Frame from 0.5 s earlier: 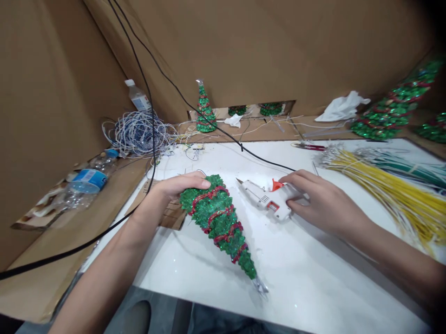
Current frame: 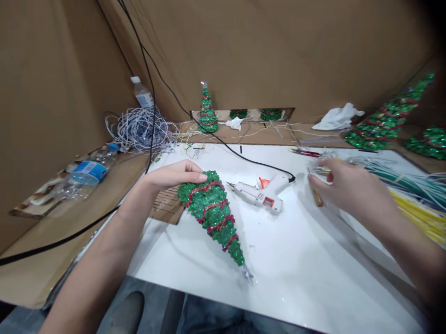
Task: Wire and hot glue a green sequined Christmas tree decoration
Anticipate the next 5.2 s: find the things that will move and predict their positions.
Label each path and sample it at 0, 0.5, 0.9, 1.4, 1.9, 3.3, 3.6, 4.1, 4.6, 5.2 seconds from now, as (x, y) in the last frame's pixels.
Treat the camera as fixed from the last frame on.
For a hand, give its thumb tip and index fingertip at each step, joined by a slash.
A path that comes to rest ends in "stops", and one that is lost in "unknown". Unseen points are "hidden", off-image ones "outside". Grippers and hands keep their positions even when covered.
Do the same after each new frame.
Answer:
green sequined Christmas tree with red garland: (214, 212) (214, 206) stops
wooden-handled awl: (315, 191) (314, 179) (277, 197) (256, 215) (254, 214) (254, 213) (260, 189) (249, 266) (241, 266) (240, 265)
left hand: (208, 181)/(199, 193) (211, 166)/(211, 181) (211, 165)/(203, 176) (208, 167)/(203, 176) (208, 167)/(204, 176) (208, 166)/(201, 175) (208, 167)/(201, 175) (208, 166)/(202, 176) (208, 166)/(205, 175) (208, 166)/(207, 175)
right hand: (311, 176)/(317, 170) (312, 178)/(307, 175) (283, 205)/(271, 190) (268, 222)/(255, 214) (267, 221)/(255, 215) (266, 223)/(256, 213) (273, 203)/(268, 193) (245, 268)/(249, 266) (236, 266)/(234, 272) (236, 265)/(235, 269)

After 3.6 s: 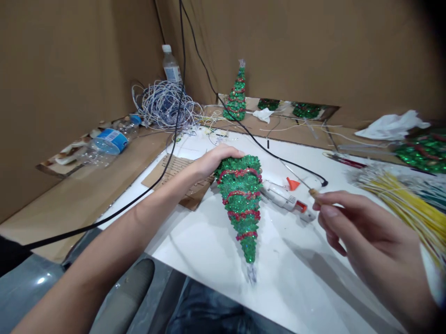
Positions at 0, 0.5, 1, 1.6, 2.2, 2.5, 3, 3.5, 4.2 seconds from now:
wooden-handled awl: (315, 194) (294, 280) (281, 276) stops
right hand: (324, 213)/(316, 200) (283, 279)/(294, 280) (270, 273)/(267, 280) (270, 272)/(269, 276) (268, 273)/(266, 278) (270, 274)/(270, 277) (269, 273)/(266, 278) (270, 269)/(267, 275) (271, 269)/(265, 276)

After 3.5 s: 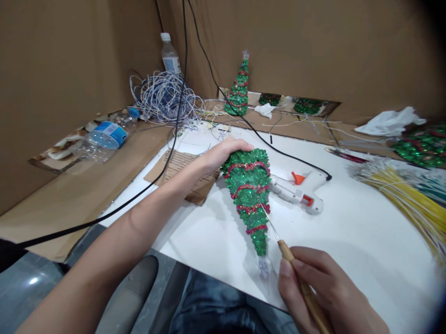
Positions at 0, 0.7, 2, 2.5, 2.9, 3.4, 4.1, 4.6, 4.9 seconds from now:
wooden-handled awl: (293, 264) (293, 264) (293, 263) (293, 263) (294, 264) (293, 265) (291, 267) (301, 268) (309, 269)
right hand: (284, 261)/(280, 267) (286, 261)/(278, 268) (283, 264)/(278, 266) (280, 265)/(277, 266) (282, 266)/(279, 269) (284, 270)/(279, 270) (282, 278)/(279, 277) unknown

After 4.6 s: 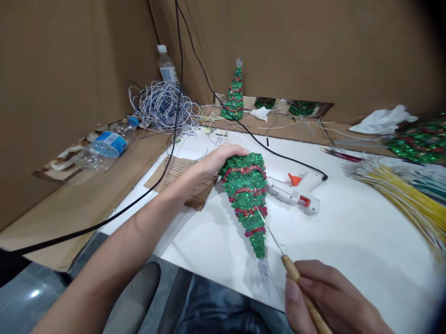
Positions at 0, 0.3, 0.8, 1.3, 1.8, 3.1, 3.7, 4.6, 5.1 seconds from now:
green sequined Christmas tree with red garland: (247, 195) (248, 196) (256, 196) (261, 198) (261, 198) (261, 198) (266, 193) stops
wooden-handled awl: (300, 269) (310, 270) (330, 268) (333, 261) (330, 259) (348, 267) (344, 263) (345, 262) (358, 273)
left hand: (249, 152)/(241, 163) (253, 153)/(239, 164) (256, 154)/(258, 149) (263, 189)/(276, 194) (258, 188)/(270, 194) (249, 136)/(245, 144) (261, 151)/(257, 160) stops

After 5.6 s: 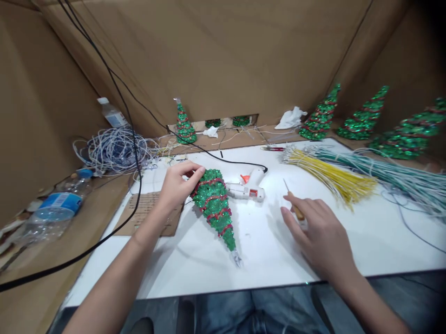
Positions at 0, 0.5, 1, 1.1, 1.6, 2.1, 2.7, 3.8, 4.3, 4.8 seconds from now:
thin yellow and white wire: hidden hidden hidden hidden (307, 143) (322, 126) (321, 125) (224, 156) (217, 167) (215, 168)
left hand: (204, 169)/(204, 175) (204, 170)/(205, 177) (203, 170)/(205, 177) (203, 170)/(205, 177) (203, 169)/(204, 177) (203, 170)/(205, 177) (203, 170)/(204, 177) (192, 166)/(197, 167) (201, 169)/(203, 170) (205, 171)/(206, 172)
right hand: (284, 213)/(284, 200) (289, 211)/(281, 205) (298, 156)/(301, 151) (298, 151)/(302, 145) (297, 141)/(299, 137) (304, 117)/(303, 118) (306, 115)/(305, 115) (197, 160)/(188, 166) (209, 168)/(210, 169) (214, 169)/(214, 177)

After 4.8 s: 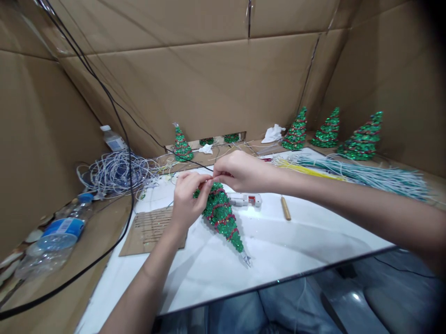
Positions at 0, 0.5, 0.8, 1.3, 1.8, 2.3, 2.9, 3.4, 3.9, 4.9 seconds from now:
thin yellow and white wire: (220, 178) (223, 177) (222, 175) (222, 175) (221, 177) (223, 175) (221, 176) (237, 160) (234, 162) (232, 173)
left hand: (212, 182)/(213, 183) (211, 180)/(212, 180) (211, 181)/(213, 178) (213, 182)/(213, 181) (210, 182)/(213, 183) (211, 181)/(210, 177) (210, 182)/(213, 180) (206, 180)/(210, 175) (204, 179)/(209, 173) (212, 183)/(214, 178)
right hand: (220, 179)/(220, 185) (218, 178)/(218, 180) (218, 177)/(217, 180) (216, 177)/(218, 181) (215, 179)/(216, 183) (218, 177)/(218, 181) (216, 179)/(214, 181) (237, 163)/(235, 163) (233, 165)/(230, 169) (225, 175)/(224, 179)

